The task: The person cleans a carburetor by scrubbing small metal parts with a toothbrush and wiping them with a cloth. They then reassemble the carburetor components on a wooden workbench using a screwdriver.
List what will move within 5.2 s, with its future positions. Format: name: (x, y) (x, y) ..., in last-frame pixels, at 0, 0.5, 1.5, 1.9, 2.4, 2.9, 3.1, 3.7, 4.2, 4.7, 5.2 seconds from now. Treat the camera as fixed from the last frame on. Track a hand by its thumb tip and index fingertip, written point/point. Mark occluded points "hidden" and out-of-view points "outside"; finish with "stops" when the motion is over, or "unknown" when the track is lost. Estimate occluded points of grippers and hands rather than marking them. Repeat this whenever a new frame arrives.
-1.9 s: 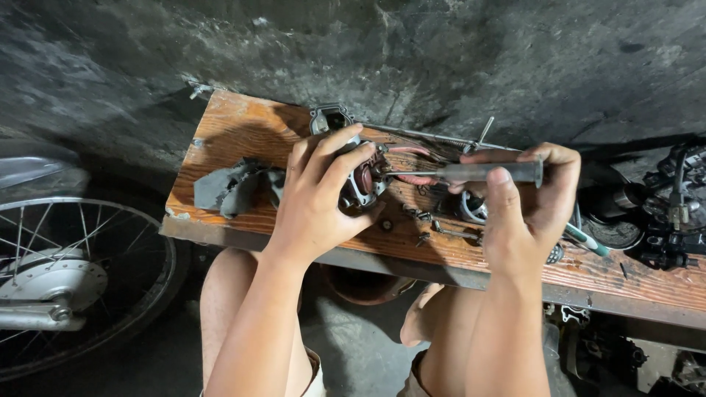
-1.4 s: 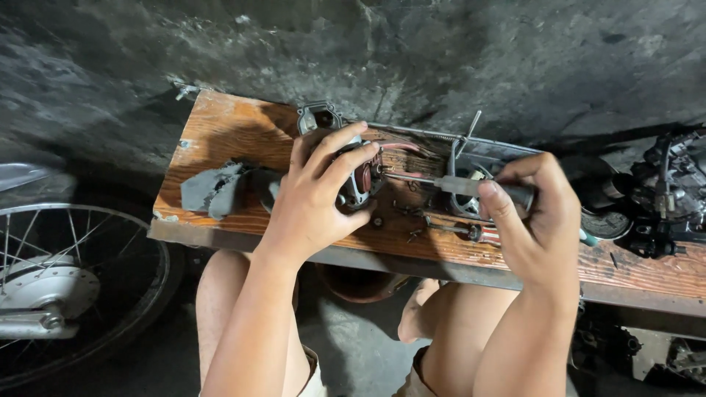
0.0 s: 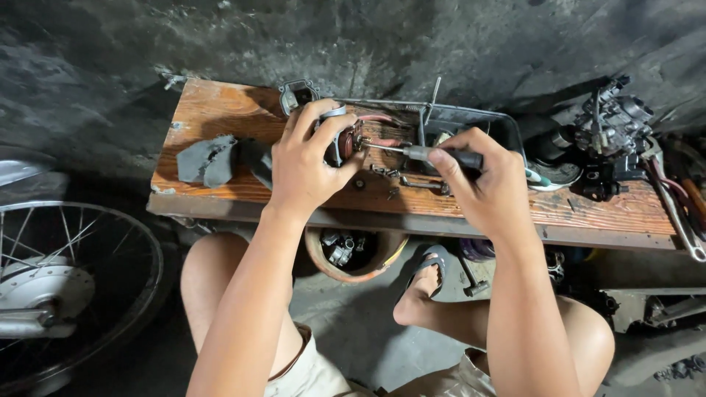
gray-handled screwdriver: (424, 153) (421, 157) (428, 146) (436, 143) stops
carburetor body with brown floats: (335, 141) (337, 135) (342, 134) (350, 136) (353, 124) stops
left hand: (365, 151)/(354, 123) (365, 142)/(353, 117) (373, 138)/(360, 113) (376, 139)/(369, 114) (375, 126)/(369, 101) (374, 133)/(366, 106) stops
right hand: (436, 155)/(435, 155) (432, 162)/(437, 154) (443, 151)/(448, 151) (447, 154)/(445, 137) (448, 152)/(446, 136) (443, 145)/(444, 139) (445, 144)/(440, 133) (443, 142)/(443, 142) (440, 147)/(439, 142) (436, 158)/(440, 137) (440, 154)/(441, 140)

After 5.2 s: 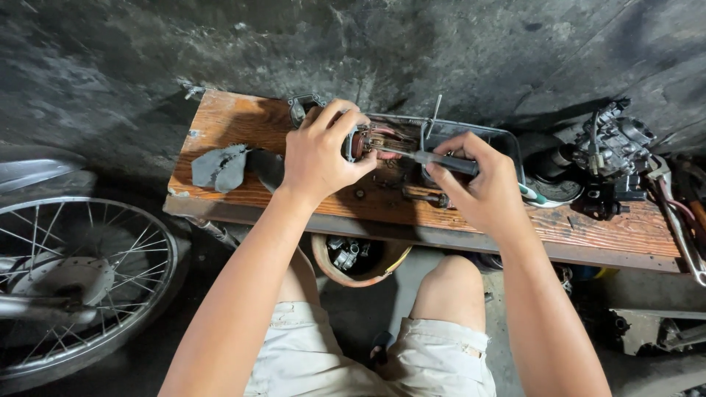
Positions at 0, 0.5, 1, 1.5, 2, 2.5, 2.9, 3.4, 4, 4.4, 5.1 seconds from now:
right hand: (432, 170)/(434, 156) (437, 161)/(437, 160) (441, 151)/(441, 163) (435, 163)/(445, 157) (439, 156)/(448, 157) (434, 158)/(445, 156) (433, 162)/(444, 151) (430, 162)/(434, 151) (433, 163)/(436, 150) (429, 160)/(431, 150) (445, 173)/(454, 160)

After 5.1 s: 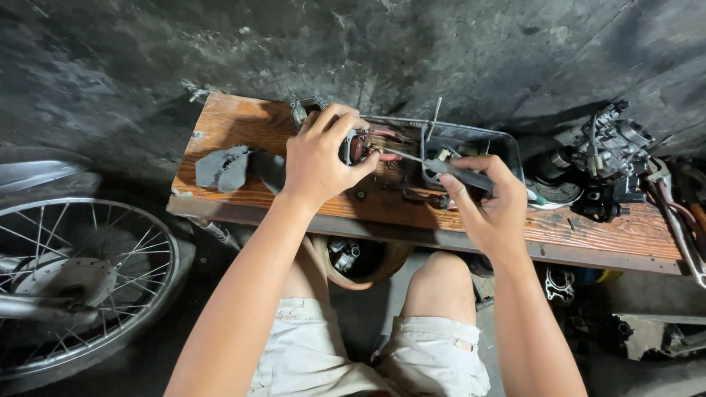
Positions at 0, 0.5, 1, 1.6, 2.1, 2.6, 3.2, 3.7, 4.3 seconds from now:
right hand: (446, 177)/(455, 163) (438, 174)/(447, 163) (436, 175)/(444, 166) (440, 173)/(447, 162) (447, 162)/(451, 165) (449, 159)/(447, 164) (459, 160)/(458, 173) (453, 163)/(457, 160) (452, 163)/(458, 163)

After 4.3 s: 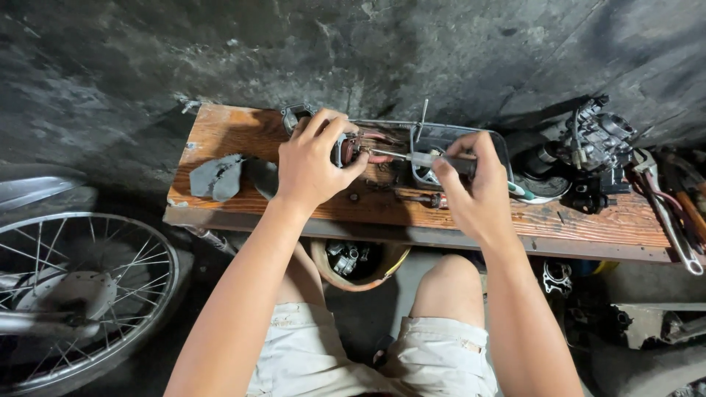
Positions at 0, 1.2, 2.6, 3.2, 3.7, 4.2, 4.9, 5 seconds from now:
right hand: (438, 159)/(444, 159) (436, 158)/(446, 161) (437, 155)/(437, 163) (443, 154)/(439, 167) (438, 153)/(441, 161) (424, 166)/(426, 154) stops

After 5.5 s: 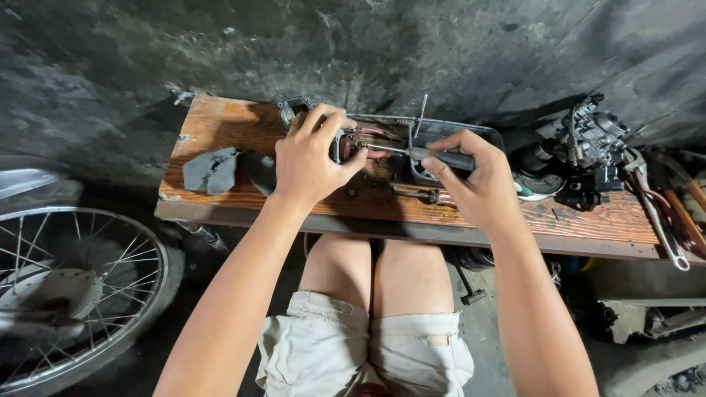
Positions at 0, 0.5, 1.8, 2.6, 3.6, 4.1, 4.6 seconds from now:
gray-handled screwdriver: (420, 154) (417, 157) (418, 162) (381, 120) (363, 139) stops
carburetor body with brown floats: (339, 144) (338, 143) (337, 151) (322, 148) (301, 139) stops
left hand: (367, 147)/(351, 128) (366, 148)/(351, 126) (364, 153)/(349, 133) (344, 152)/(325, 133) (307, 126)/(283, 118) (300, 122)/(278, 116) (272, 118)/(271, 113)
right hand: (426, 163)/(428, 149) (425, 165)/(417, 149) (422, 168)/(416, 151) (388, 136)/(383, 114) (511, 195)/(510, 189) (528, 200)/(523, 195) (517, 195)/(509, 193)

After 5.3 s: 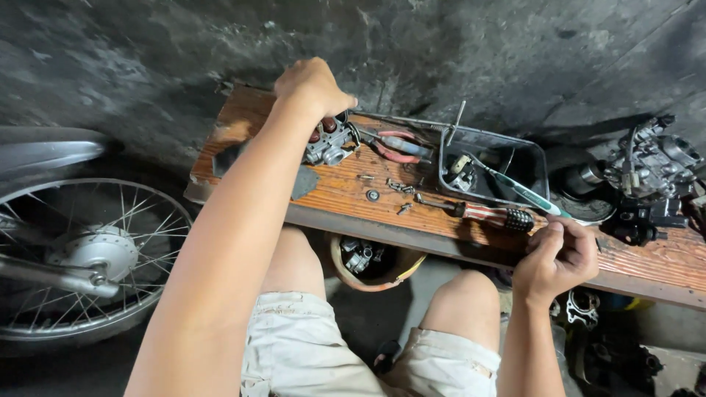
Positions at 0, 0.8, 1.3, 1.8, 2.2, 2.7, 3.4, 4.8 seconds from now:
carburetor body with brown floats: (330, 140) (330, 140) (330, 140) (330, 140) (330, 140) (319, 137) (316, 156) (329, 145)
silver carburetor float bowl: (336, 110) (340, 59) (307, 121) (314, 142) (325, 168) (377, 174) (327, 143) (318, 130)
left hand: (348, 101)/(324, 104) (349, 73)/(327, 50) (329, 145)/(286, 96) (334, 167)/(297, 107) (332, 201)/(317, 133) (335, 167)/(306, 110) (341, 177)/(306, 114) (349, 159)/(300, 107)
right hand: (560, 226)/(552, 223) (557, 227)/(550, 224) (551, 226)/(546, 225) (402, 201)/(404, 167) (324, 203)/(339, 144) (366, 201)/(399, 164) (319, 168)/(353, 128) (464, 228)/(459, 228)

